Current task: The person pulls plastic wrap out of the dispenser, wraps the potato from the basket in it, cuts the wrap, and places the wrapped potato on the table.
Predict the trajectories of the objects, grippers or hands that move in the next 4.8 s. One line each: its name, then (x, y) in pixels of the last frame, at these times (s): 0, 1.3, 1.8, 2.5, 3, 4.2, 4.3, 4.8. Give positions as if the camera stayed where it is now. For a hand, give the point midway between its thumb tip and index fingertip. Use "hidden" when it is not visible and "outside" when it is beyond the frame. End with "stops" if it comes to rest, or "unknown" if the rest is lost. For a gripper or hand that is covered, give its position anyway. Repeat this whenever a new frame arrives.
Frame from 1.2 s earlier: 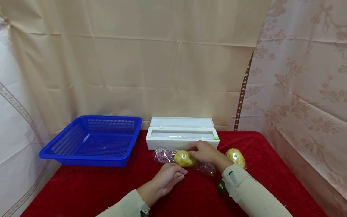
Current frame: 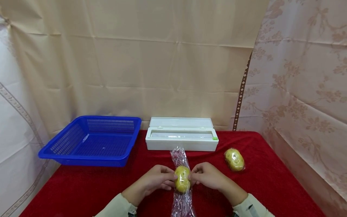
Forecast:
left hand: (178, 176) (173, 183) (177, 188) (180, 182) (181, 177) (176, 173) (176, 172) (178, 176)
right hand: (190, 177) (192, 181) (187, 186) (186, 181) (187, 177) stops

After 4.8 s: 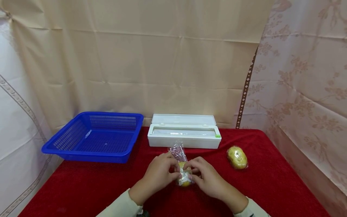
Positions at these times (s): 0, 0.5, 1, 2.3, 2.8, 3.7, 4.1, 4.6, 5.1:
left hand: (180, 174) (181, 173) (180, 172) (182, 174) (178, 173) (179, 167) (176, 168) (179, 176) (182, 178)
right hand: (187, 173) (188, 171) (187, 173) (190, 167) (194, 171) (198, 175) (195, 176) (188, 179) (186, 178)

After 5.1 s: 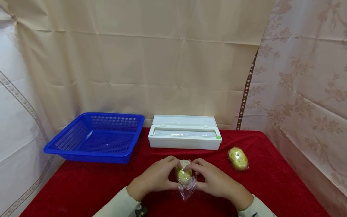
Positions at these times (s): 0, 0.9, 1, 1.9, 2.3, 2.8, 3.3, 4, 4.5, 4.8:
left hand: (182, 178) (183, 172) (183, 172) (181, 172) (180, 173) (184, 170) (185, 168) (186, 169) (186, 168) (186, 162)
right hand: (187, 178) (189, 173) (188, 173) (193, 171) (186, 171) (187, 169) (187, 170) (187, 171) (188, 169) (190, 165)

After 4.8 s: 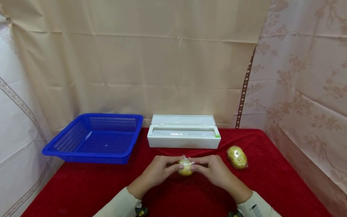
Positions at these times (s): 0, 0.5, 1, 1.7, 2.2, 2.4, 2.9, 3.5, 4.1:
yellow potato in clear plastic wrap: (186, 166) (186, 168) (185, 171) (186, 175) (186, 175) (188, 174) (210, 164) (239, 152) (255, 153)
left hand: (185, 162) (184, 158) (183, 161) (182, 169) (182, 170) (184, 169) (199, 162) (217, 159) (234, 159)
right hand: (189, 164) (191, 158) (190, 163) (188, 170) (187, 171) (188, 170) (210, 159) (241, 148) (257, 149)

